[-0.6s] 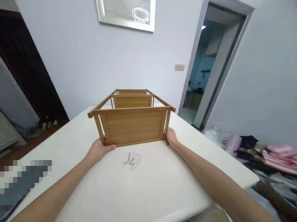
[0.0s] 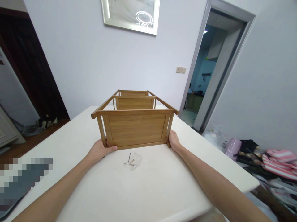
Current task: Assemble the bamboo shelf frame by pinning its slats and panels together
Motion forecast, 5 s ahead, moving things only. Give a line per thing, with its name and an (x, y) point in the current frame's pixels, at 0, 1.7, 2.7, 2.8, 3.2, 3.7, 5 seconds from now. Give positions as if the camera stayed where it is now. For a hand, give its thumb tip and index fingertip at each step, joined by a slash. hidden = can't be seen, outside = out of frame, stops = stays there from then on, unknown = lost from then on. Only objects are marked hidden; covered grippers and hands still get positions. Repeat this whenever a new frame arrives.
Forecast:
bamboo shelf frame: (135, 122) (126, 121) (123, 124) stops
left hand: (118, 147)/(114, 142) (127, 162)/(117, 165) (164, 144)/(163, 144) (163, 144)/(162, 145) (164, 145)/(161, 145) (162, 145)/(162, 147) (163, 145)/(162, 144)
right hand: (167, 128)/(164, 132) (172, 142)/(171, 142) (170, 144)/(168, 144) stops

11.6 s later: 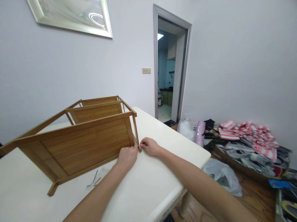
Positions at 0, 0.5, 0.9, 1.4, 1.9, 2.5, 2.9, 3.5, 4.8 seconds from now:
bamboo shelf frame: (81, 141) (83, 140) (91, 138) (106, 132) stops
small clear plastic bag: (102, 174) (102, 174) (102, 174) (102, 174) (102, 174) (96, 181) (93, 181) (95, 186) hidden
small metal screw: hidden hidden hidden (99, 182) (99, 182) (99, 182) (99, 182) hidden (57, 178)
left hand: (132, 149)/(135, 146) (133, 149)/(135, 146) (134, 149)/(136, 146) (139, 150)/(141, 147) (96, 168)/(100, 172) (78, 179)/(86, 177) (78, 180)/(87, 178) (95, 191)/(99, 187) (54, 171)/(52, 176)
right hand: (141, 145)/(141, 147) (141, 145)/(141, 147) (143, 145)/(142, 146) (145, 143)/(143, 145) (145, 138)/(144, 137) (104, 167)/(98, 171) (99, 175)/(97, 179) (95, 172)/(95, 177) (85, 178)/(84, 181)

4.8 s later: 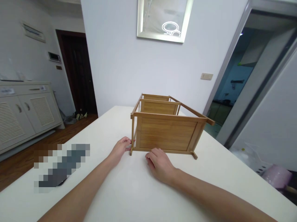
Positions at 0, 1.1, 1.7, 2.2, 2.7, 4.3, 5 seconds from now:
bamboo shelf frame: (165, 126) (175, 130) (177, 131) stops
small metal screw: (129, 146) (143, 154) (146, 158) stops
left hand: (132, 141)/(130, 143) (140, 153)/(143, 155) (143, 156)/(145, 160) (143, 156)/(145, 159) (145, 156)/(147, 158) unknown
right hand: (149, 157)/(147, 159) (158, 159)/(151, 151) (159, 161)/(153, 157) (158, 162)/(154, 158) (158, 162)/(153, 158) (162, 160)/(159, 162) (160, 159)/(158, 162)

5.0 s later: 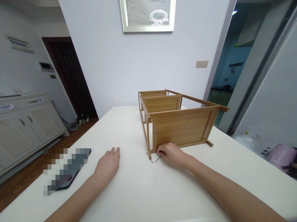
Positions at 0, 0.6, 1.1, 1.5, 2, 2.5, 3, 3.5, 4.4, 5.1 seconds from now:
left hand: (113, 155)/(117, 151) (139, 151)/(142, 150) (144, 153)/(147, 153) (145, 152)/(147, 155) (145, 151)/(147, 155) (144, 152)/(146, 154) (145, 151)/(145, 150) (144, 152)/(146, 153) stops

